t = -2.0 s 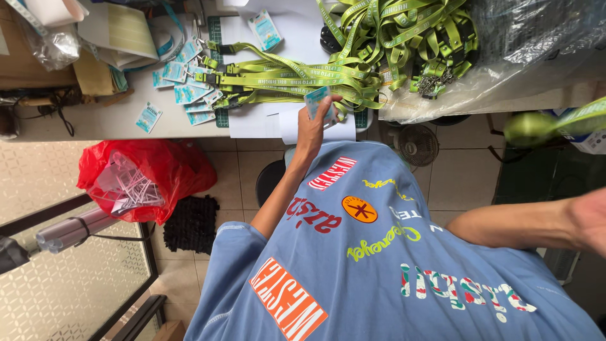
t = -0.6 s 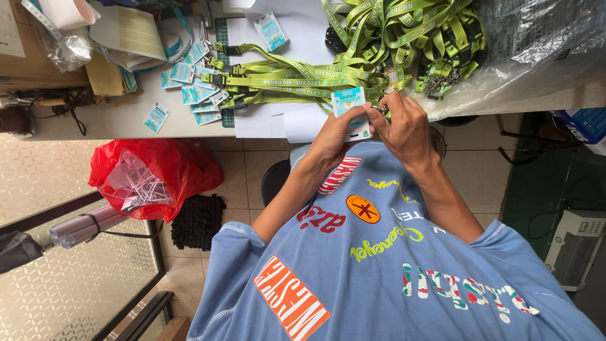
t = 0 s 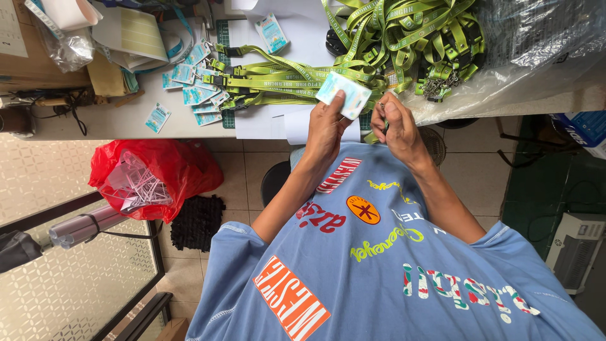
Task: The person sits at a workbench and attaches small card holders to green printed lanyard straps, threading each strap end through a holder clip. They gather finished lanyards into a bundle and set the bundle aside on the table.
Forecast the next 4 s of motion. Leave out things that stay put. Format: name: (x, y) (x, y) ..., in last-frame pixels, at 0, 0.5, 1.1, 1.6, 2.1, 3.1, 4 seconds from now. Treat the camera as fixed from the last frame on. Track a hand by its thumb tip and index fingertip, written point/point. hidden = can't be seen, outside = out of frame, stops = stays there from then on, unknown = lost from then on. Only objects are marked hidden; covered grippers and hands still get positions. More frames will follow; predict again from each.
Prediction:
green printed lanyard: (377, 133) (368, 130) (304, 134) (279, 104) (271, 106) (277, 110) hidden
teal and white card holder: (344, 95) (359, 104) (184, 123) (161, 96) hidden hidden hidden
left hand: (339, 93)/(351, 88) (354, 103)/(361, 106) (181, 116)/(183, 114) (135, 97)/(136, 102) (310, 121)/(316, 129) (318, 129)/(321, 128) (333, 126)/(332, 121)
right hand: (390, 101)/(381, 116) (377, 114)/(361, 112) (372, 140)/(377, 139) (335, 119)/(334, 111) (316, 132)/(321, 119) (318, 147)/(311, 121) (336, 113)/(333, 107)

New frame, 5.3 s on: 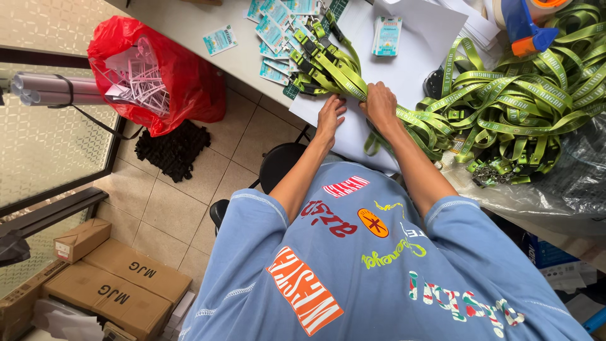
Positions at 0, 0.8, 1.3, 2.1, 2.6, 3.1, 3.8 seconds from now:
bundle of green lanyards with cards: (346, 81) (316, 87) (324, 151) (311, 248) (406, 281) (359, 269) (332, 249)
left hand: (338, 95)/(340, 88) (291, 76)/(329, 65) (294, 117)/(311, 102) (292, 233)/(309, 203) (441, 256)/(468, 235) (414, 242)/(437, 237) (376, 242)/(375, 245)
right hand: (357, 102)/(367, 87) (331, 112)/(338, 107) (340, 187)/(339, 180) (341, 305)/(310, 275) (368, 317)/(367, 277) (300, 290)/(320, 259) (300, 247)/(315, 235)

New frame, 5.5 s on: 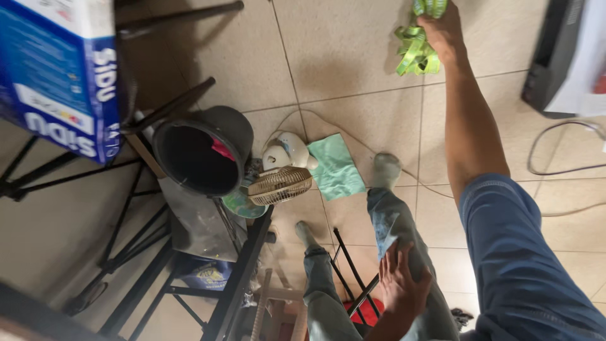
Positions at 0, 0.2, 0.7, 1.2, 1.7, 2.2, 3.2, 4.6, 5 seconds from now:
bundle of green lanyards with cards: hidden (416, 54) (424, 65) stops
left hand: (428, 267)/(410, 237) (435, 280)/(415, 249) (436, 274)/(419, 243) (443, 291)/(416, 253) outside outside outside outside outside

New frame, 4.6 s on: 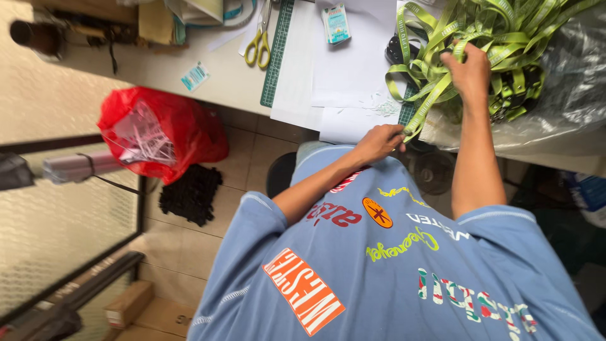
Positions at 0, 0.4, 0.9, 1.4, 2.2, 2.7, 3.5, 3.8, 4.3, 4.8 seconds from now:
green printed lanyard: (431, 99) (458, 89) (429, 85) (389, 114) (358, 125) (362, 120) (363, 147) (367, 136) (374, 143) (372, 152)
stack of teal card holders: hidden hidden hidden hidden (319, 19) (308, 18) (367, 117) (341, 99) (363, 131) (376, 149)
left hand: (405, 137)/(406, 141) (431, 125)/(432, 123) (404, 104)/(410, 98) (384, 103)/(385, 96) (335, 12)/(291, 7) (325, 20)/(291, 3) (368, 140)/(355, 87) (351, 99)/(358, 94) (375, 136)/(375, 127) (376, 149)/(377, 131)
right hand: (441, 46)/(453, 37) (493, 24)/(498, 11) (464, 66)/(472, 42) (401, 130)/(392, 116) (368, 141)/(369, 140) (380, 131)/(380, 118) (377, 124)/(373, 132) (379, 126)/(366, 132) (381, 134)/(379, 129) (395, 131)/(375, 133)

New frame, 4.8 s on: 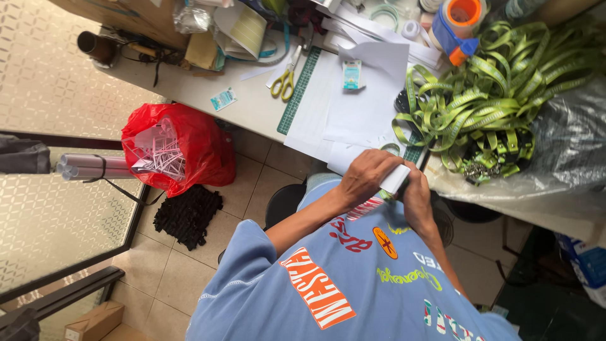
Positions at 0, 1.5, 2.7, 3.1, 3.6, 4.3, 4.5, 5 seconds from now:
green printed lanyard: (388, 185) (371, 188) (330, 153) (334, 132) (330, 135) stops
stack of teal card holders: (395, 178) (350, 167) (227, 128) (226, 121) (324, 158) (322, 173) (329, 176) (344, 176)
left hand: (395, 179)/(399, 160) (350, 160)/(363, 154) (237, 107)/(235, 106) (219, 104)/(230, 111) (330, 159)/(331, 164) (330, 176)/(330, 177) (338, 180)/(337, 180) (354, 181)/(354, 181)
right hand: (414, 166)/(394, 167) (394, 171)/(388, 191) (372, 170)/(390, 174) (374, 129)/(383, 124) (384, 140)/(388, 142) (458, 163)/(478, 155) (473, 157)/(481, 157) (574, 197)/(575, 190)

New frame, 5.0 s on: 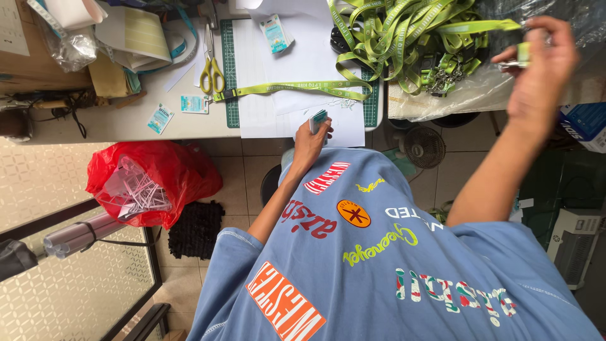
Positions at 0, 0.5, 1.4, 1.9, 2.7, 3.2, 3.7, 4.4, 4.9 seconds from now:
stack of teal card holders: (318, 121) (333, 115) (349, 138) (322, 122) (188, 130) (210, 131) (319, 128) (342, 119) (365, 166)
green printed lanyard: (483, 28) (516, 120) (368, 140) (364, 147) (305, 118) (293, 97) stops
teal and white card holder: hidden hidden hidden (345, 112) (189, 111) (192, 103) stops
green printed lanyard: hidden hidden hidden hidden hidden hidden hidden (502, 93) (406, 118)
left hand: (329, 121)/(330, 121) (347, 112)/(354, 111) (361, 133)/(359, 125) (329, 116)/(332, 111) (184, 106)/(180, 105) (196, 114)/(207, 116) (331, 127)/(332, 133) (359, 121)/(361, 123) (381, 153)/(378, 144)
right hand: (532, 40)/(532, 33) outside (375, 118)/(365, 135) (370, 118)/(363, 137) (348, 121)/(361, 120) (405, 77)/(409, 74) (434, 60)/(445, 49) (587, 116)/(564, 100) (423, 108)/(398, 99)

